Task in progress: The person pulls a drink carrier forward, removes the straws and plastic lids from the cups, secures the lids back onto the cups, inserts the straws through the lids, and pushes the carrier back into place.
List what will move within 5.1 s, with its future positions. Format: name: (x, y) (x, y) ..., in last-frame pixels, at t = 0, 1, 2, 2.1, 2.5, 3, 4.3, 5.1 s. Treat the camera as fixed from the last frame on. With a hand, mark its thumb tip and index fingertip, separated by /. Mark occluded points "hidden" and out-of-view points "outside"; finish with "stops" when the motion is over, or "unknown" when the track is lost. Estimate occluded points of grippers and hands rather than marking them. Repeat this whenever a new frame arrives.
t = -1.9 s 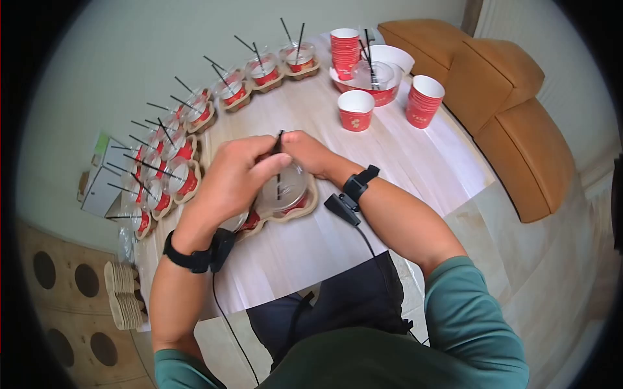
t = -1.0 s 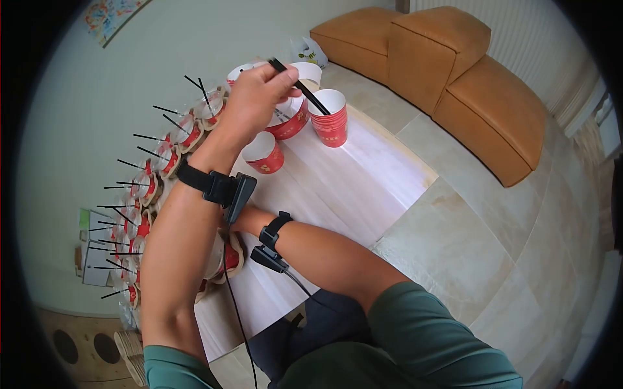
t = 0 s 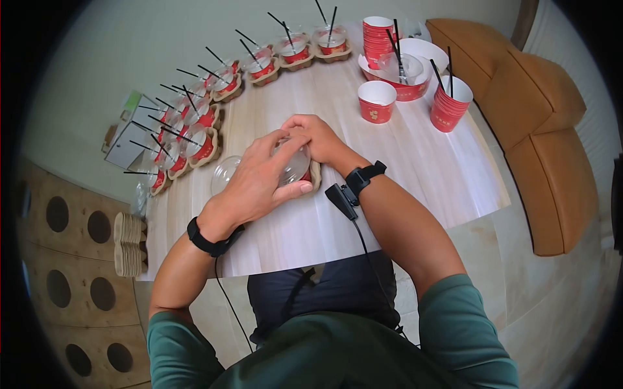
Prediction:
clear plastic lid: (290, 159) (239, 175) (233, 176) (231, 177) (205, 163) (304, 117) (413, 147) (413, 147)
clear plastic lid: (228, 176) (235, 179) (231, 180) (229, 180) (205, 166) (304, 121) (413, 150) (413, 150)
left hand: (304, 188)/(305, 138) (249, 192)/(243, 151) (239, 188)/(234, 154) (233, 185)/(232, 153) (203, 170)/(204, 154) (296, 97)/(309, 88) (275, 203)/(279, 181) (234, 199)/(228, 187)

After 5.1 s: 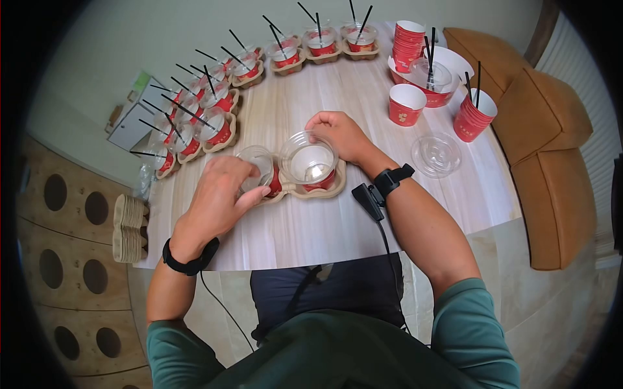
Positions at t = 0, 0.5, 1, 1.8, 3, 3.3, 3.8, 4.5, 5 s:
clear plastic cup: (310, 159) (310, 159) (307, 163) (281, 135) (239, 165) (241, 160) (235, 144) (344, 71) (371, 76)
clear plastic cup: (254, 169) (250, 167) (257, 171) (257, 171) (243, 169) (245, 164) (241, 152) (346, 76) (373, 80)
left hand: (257, 189)/(252, 175) (254, 192)/(253, 184) (277, 190)/(276, 177) (264, 154)/(268, 146) (244, 194)/(242, 188) (243, 189)/(243, 183) (231, 164)/(228, 155) (342, 73)/(340, 67) (369, 86)/(370, 80)

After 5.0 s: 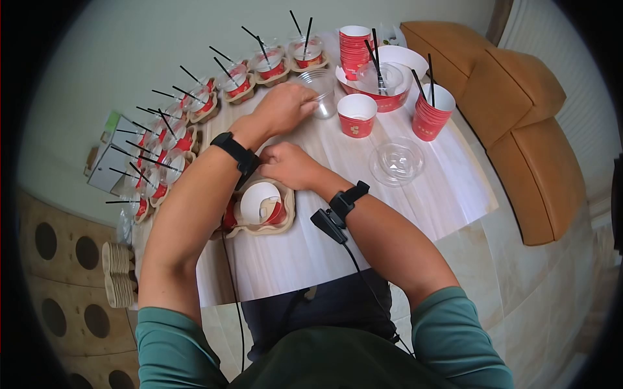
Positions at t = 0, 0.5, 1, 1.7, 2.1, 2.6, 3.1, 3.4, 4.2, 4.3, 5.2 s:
clear plastic cup: (317, 92) (309, 104) (307, 105) (307, 105) (289, 102) (214, 184) (234, 193) (230, 192) (234, 200) (237, 201) (234, 221)
clear plastic cup: (319, 97) (310, 109) (308, 110) (308, 110) (290, 106) (221, 190) (240, 199) (236, 199) (241, 205) (244, 206) (242, 226)
cardboard drink carrier with red sleeves: (239, 214) (239, 214) (239, 214) (239, 214) (239, 214) (239, 214) (239, 214) (239, 214) (240, 230) (243, 230) (240, 242)
left hand: (315, 104)/(316, 97) (303, 114)/(308, 94) (224, 172)/(222, 164) (273, 125)/(278, 105) (280, 116)/(279, 112) (211, 198)/(200, 195) (250, 220)/(236, 215) (244, 213)/(233, 212) (245, 221)/(235, 220) (248, 226)/(238, 223) (247, 240)/(236, 240)

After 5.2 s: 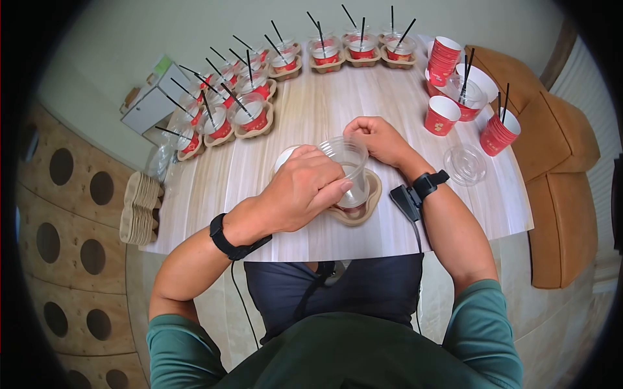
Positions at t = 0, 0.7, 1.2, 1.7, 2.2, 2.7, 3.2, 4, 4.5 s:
clear plastic lid: (464, 163) (464, 163) (464, 163) (464, 163) (464, 163) (464, 163) (464, 163) (456, 161) (432, 172)
clear plastic lid: (464, 165) (464, 165) (464, 165) (464, 165) (464, 165) (464, 165) (464, 165) (456, 163) (432, 174)
clear plastic cup: (344, 166) (346, 172) (329, 153) (286, 137) (266, 149) (279, 161) (274, 164) stops
clear plastic cup: (346, 174) (347, 180) (332, 158) stops
cardboard drink carrier with red sleeves: (326, 194) (328, 198) (313, 174) (304, 174) (304, 169) (309, 175) stops
left hand: (348, 189)/(332, 188) (339, 196)/(338, 192) (329, 187)/(330, 180) (291, 143)/(292, 139) (272, 172)/(270, 167) (283, 173)/(275, 149) (344, 238)/(349, 213) (290, 234)/(288, 234) (285, 235)/(284, 236)
right hand: (347, 138)/(345, 140) (348, 138)/(345, 139) (348, 138)/(344, 139) (346, 144)/(343, 139) (344, 144)/(340, 138) (348, 134)/(345, 132) (349, 130)/(345, 132) (447, 177)/(467, 143) (432, 189)/(431, 163)

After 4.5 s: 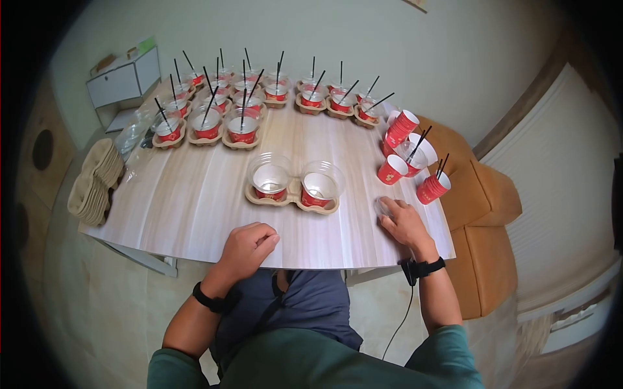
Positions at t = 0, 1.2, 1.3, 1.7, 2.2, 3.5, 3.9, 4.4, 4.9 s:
clear plastic lid: (386, 207) (279, 237) (279, 237) (284, 235) (272, 171) (276, 169) (278, 172) (285, 172) (288, 172)
clear plastic lid: (386, 209) (285, 238) (285, 239) (300, 237) (333, 233) (312, 172) (314, 178) (316, 177) (321, 180)
left hand: (276, 238)/(271, 239) (288, 266)/(285, 216) (289, 267)/(287, 217) (288, 263)/(282, 211) (268, 187)/(265, 137) (287, 196)/(288, 157) (285, 197)/(289, 158) (291, 189)/(293, 158) (288, 187)/(295, 159)
right hand: (384, 220)/(384, 202) (289, 233)/(281, 222) (289, 234)/(280, 225) (304, 234)/(295, 223) (342, 226)/(326, 206) (304, 185)/(312, 151) (300, 194)/(305, 162) (301, 188)/(308, 163) (311, 186)/(320, 160)

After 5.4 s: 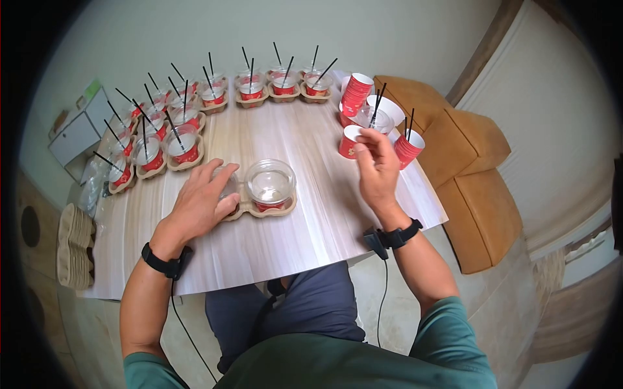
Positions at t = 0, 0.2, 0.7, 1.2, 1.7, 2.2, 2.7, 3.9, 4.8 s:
left hand: (231, 200)/(232, 167) (233, 199)/(233, 167) (232, 202)/(233, 168) (232, 202)/(232, 167) (233, 200)/(235, 166) (237, 198)/(238, 166) (259, 218)/(260, 184) (289, 258)/(277, 258) (291, 254)/(279, 256)
right hand: (356, 148)/(359, 131) (367, 152)/(373, 136) (366, 133)/(389, 120) (365, 138)/(381, 126) (363, 136)/(370, 126) (368, 142)/(364, 142) (369, 192)/(365, 195) (397, 206)/(411, 216) (392, 200)/(401, 214)

